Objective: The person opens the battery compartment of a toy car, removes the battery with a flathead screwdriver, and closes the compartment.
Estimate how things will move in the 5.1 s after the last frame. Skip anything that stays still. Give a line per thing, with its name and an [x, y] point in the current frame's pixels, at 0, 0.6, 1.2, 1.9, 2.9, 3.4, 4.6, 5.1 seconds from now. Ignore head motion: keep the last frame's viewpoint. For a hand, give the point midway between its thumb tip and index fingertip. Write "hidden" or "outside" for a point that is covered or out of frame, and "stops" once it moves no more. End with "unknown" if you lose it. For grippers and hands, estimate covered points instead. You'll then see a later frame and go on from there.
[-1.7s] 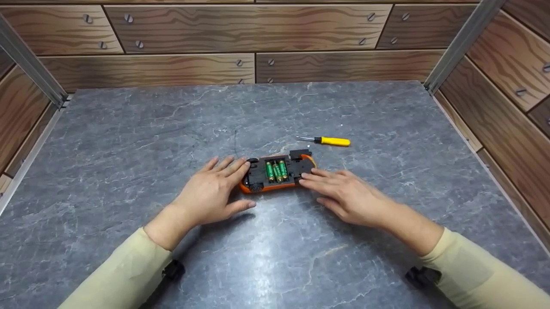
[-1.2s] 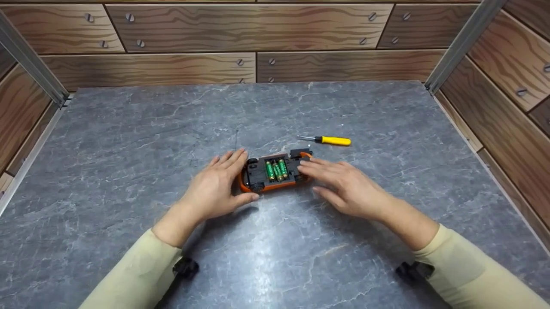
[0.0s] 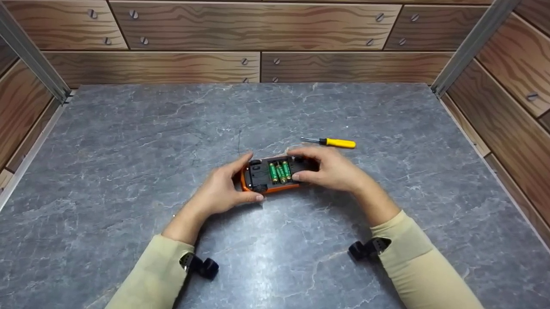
green AA battery: [287, 170] [287, 171] [286, 170] [286, 172] [287, 174] [288, 173] [333, 154] [339, 158]
right hand: [298, 170] [294, 175] [293, 173] [293, 176] [294, 180] [295, 178] [338, 159] [344, 164]

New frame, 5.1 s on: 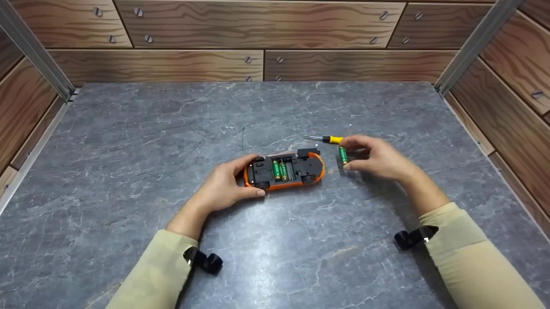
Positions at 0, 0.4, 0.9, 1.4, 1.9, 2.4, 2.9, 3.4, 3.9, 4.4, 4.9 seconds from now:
right hand: [348, 161] [346, 164] [345, 165] [345, 165] [344, 164] [340, 150] [305, 161] [293, 170] [290, 173] stops

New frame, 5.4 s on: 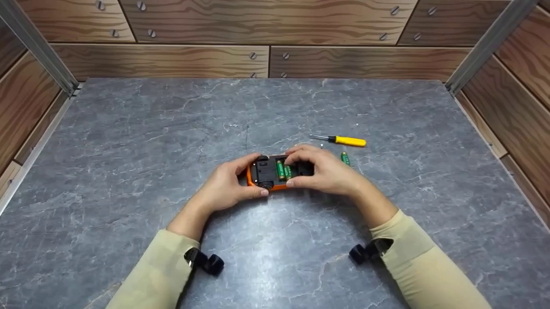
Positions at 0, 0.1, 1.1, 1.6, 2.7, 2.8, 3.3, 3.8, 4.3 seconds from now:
green AA battery: [288, 171] [287, 170] [290, 167] [291, 167] [354, 155] [356, 156] [356, 158] stops
right hand: [295, 179] [295, 178] [296, 174] [297, 173] [356, 160] [359, 161] [360, 164] stops

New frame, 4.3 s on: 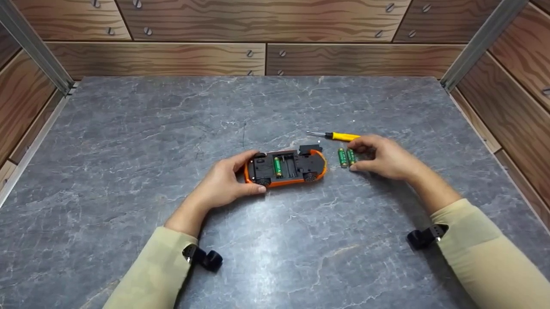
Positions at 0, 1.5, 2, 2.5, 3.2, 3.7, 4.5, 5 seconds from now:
right hand: [354, 163] [348, 149] [307, 157] [287, 167] [285, 170] [285, 169] [284, 168] [284, 174]

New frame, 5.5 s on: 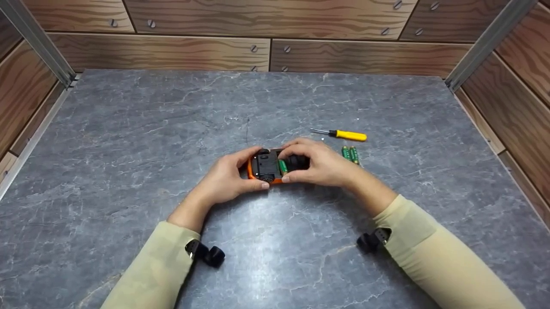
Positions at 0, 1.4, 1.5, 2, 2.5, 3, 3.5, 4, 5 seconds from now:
green AA battery: [283, 167] [343, 140] [349, 140] [363, 145] [365, 152] [364, 155] stops
right hand: [288, 173] [345, 146] [351, 147] [364, 150] [368, 158] [366, 161] [366, 161] [361, 150] [333, 152]

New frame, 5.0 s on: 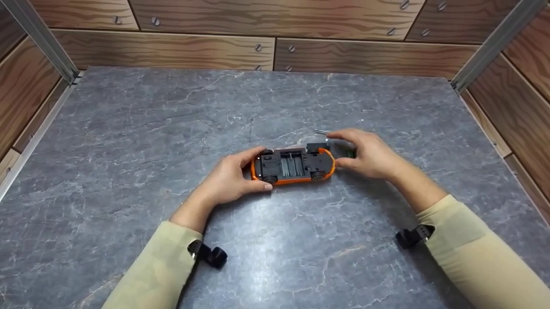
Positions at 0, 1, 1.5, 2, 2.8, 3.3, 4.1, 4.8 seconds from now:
black battery compartment cover: [317, 147] [317, 147] [317, 147] [318, 147] [336, 140] [322, 145] [293, 162] [293, 161]
right hand: [337, 153] [334, 154] [331, 155] [332, 154] [349, 142] [337, 147] [310, 164] [309, 164]

